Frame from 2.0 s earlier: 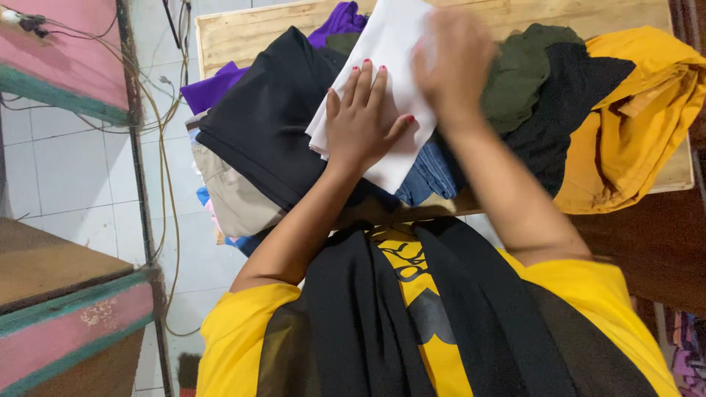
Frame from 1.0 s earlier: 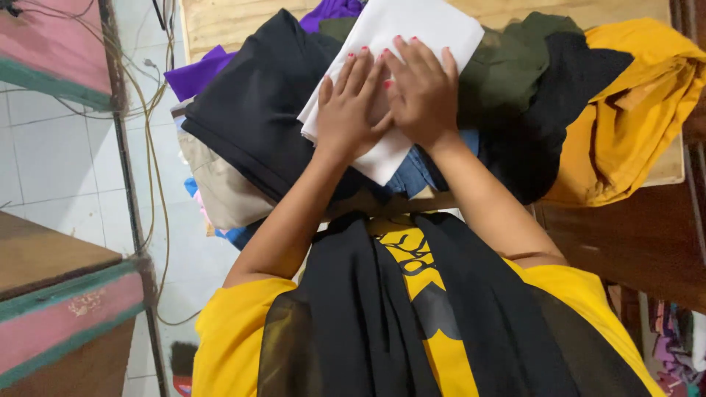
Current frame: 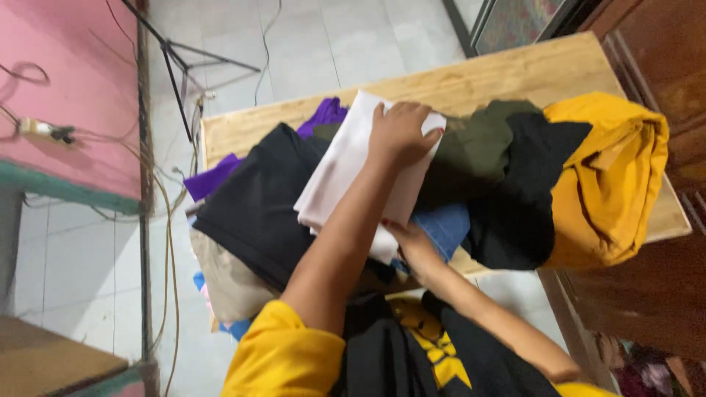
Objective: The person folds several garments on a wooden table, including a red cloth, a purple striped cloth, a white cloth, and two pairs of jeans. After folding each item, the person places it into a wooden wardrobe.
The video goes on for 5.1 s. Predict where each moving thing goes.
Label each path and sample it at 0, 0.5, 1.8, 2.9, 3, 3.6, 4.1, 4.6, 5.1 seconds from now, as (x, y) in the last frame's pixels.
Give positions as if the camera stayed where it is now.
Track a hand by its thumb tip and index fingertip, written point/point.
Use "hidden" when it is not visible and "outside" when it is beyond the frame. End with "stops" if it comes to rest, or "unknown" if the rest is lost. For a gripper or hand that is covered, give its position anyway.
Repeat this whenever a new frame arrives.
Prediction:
folded white cloth: (370, 174) (367, 182) (394, 180) (421, 186) (439, 181) (470, 175) (465, 185) (469, 190) (528, 222)
left hand: (440, 133)/(428, 113) (435, 131)/(424, 111) (379, 132)/(337, 123) (396, 134)/(386, 125) (412, 128)/(401, 109) (438, 134)/(431, 120) (440, 140)/(439, 137) (444, 146)/(441, 141) (511, 164)/(510, 158)
right hand: (388, 223)/(378, 224) (386, 220)/(383, 209) (431, 198)/(427, 183) (465, 209)/(444, 205) (488, 210)/(467, 207) (518, 200)/(490, 203) (505, 222)/(491, 199) (502, 235)/(491, 223) (548, 278)/(548, 256)

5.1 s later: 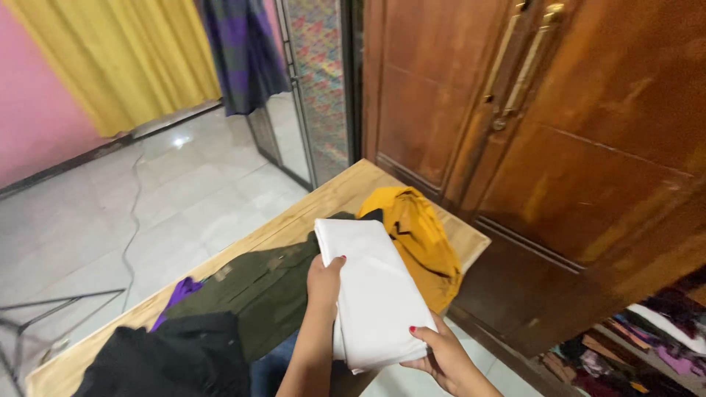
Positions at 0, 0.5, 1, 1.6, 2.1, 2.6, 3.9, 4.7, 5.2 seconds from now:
folded white cloth: (372, 292) (600, 304) outside outside outside outside outside hidden hidden
left hand: (343, 258)/(342, 254) (564, 259)/(561, 253) outside outside outside outside (702, 279)/outside (359, 274)/(355, 258) (251, 309)/(213, 317)
right hand: (415, 328)/(413, 311) (632, 367)/(620, 346) outside outside outside outside (698, 252)/(701, 242) (346, 261)/(348, 245) (278, 308)/(280, 275)

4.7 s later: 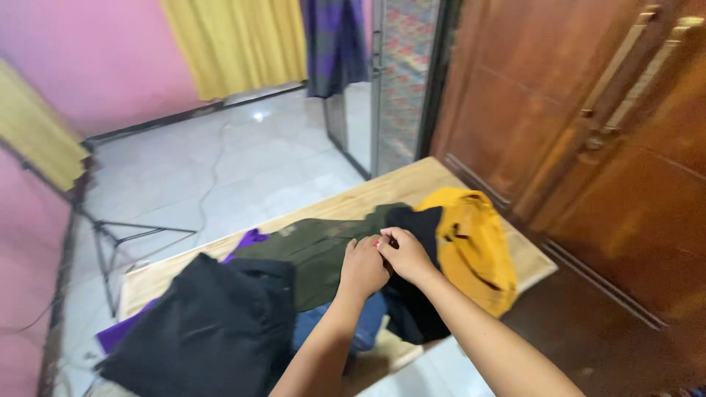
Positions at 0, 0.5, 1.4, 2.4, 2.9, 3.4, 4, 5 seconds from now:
olive green shirt: (320, 254) (320, 254) (313, 243) (355, 180) (375, 198) (393, 215) (260, 214) (260, 214)
blue jeans: (336, 325) (336, 325) (336, 325) (336, 325) (336, 325) (336, 325) (325, 281) (376, 241)
left hand: (387, 257)/(387, 241) (289, 262)/(257, 262) (265, 264)/(250, 263) (250, 277)/(240, 268) (253, 281)/(240, 268) (254, 281)/(241, 267) (251, 284)/(240, 271) (272, 271)/(258, 254)
right hand: (379, 244)/(384, 231) (310, 268)/(318, 241) (331, 279)/(320, 256) (416, 193)/(424, 184) unknown

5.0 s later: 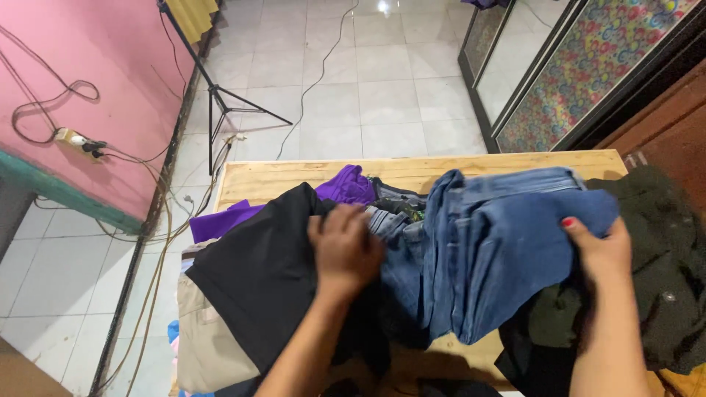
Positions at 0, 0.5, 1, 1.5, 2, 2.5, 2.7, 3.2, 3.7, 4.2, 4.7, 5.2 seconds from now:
blue jeans: (507, 248) (512, 255) (462, 220) (338, 254) (369, 251) (363, 253) (351, 256) (352, 260) (426, 247) (420, 261) (407, 258) (421, 256)
left hand: (378, 239)/(370, 214) (478, 271)/(421, 214) (424, 261)/(419, 210) (418, 320)/(410, 259) outside/(449, 259) (184, 299)/(128, 302) (211, 284)/(202, 280) (226, 288)/(229, 287) (216, 290)/(222, 298) (214, 289)/(219, 288) (214, 289)/(217, 285) (243, 256)/(194, 241)
right hand: (564, 221)/(587, 207) (559, 230)/(581, 207) (578, 141)/(571, 119) (447, 208)/(421, 199) (487, 207)/(467, 194) (557, 209)/(563, 192) (489, 223)/(492, 205) (431, 249)/(427, 229) (701, 280)/outside (555, 225)/(589, 190) (509, 266)/(516, 231) (530, 260)/(533, 240)

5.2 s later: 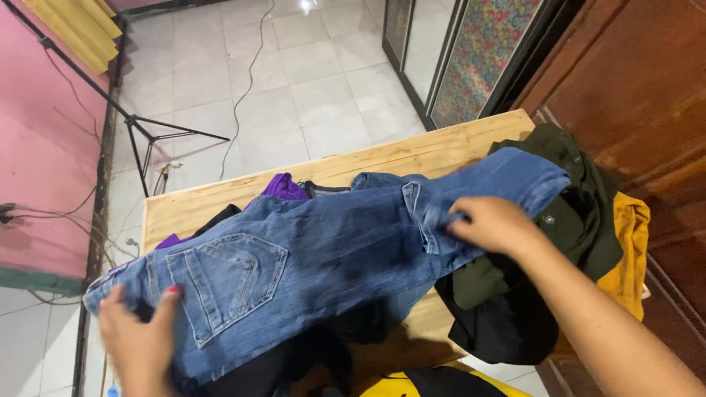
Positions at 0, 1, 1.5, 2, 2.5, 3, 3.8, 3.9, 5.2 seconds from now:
blue jeans: (347, 251) (386, 238) (409, 225) (395, 230) (381, 239) (383, 253) (392, 243) (389, 245) (296, 271)
left hand: (173, 296)/(111, 295) (214, 267)/(153, 253) (424, 269)/(410, 224) (318, 240)/(283, 215) (318, 241)/(281, 211) (318, 251)/(279, 224) (413, 278)/(392, 235) (411, 279)/(391, 236) (184, 296)/(161, 279)

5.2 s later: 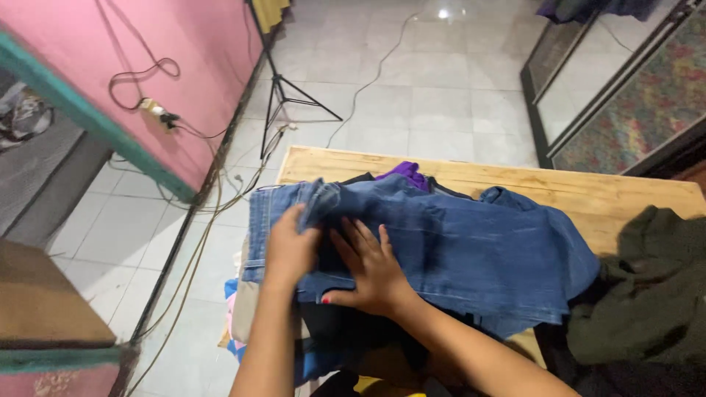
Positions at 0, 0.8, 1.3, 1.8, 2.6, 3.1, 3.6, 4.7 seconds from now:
blue jeans: (414, 248) (394, 242) (396, 246) (392, 246) (388, 244) (397, 249) (390, 232) (324, 235)
left hand: (319, 229)/(303, 209) (324, 213)/(292, 191) (373, 231)/(355, 203) (354, 217)/(332, 190) (360, 206)/(338, 181) (389, 241)/(382, 213) (389, 240)/(384, 212) (361, 285)/(363, 274)
right hand: (329, 300)/(340, 234) (492, 199)/(500, 197) (399, 222)/(397, 202) (475, 225)/(495, 203) (497, 252)/(537, 238) (549, 260)/(534, 257) (510, 203)/(486, 156) (290, 242)/(271, 213)

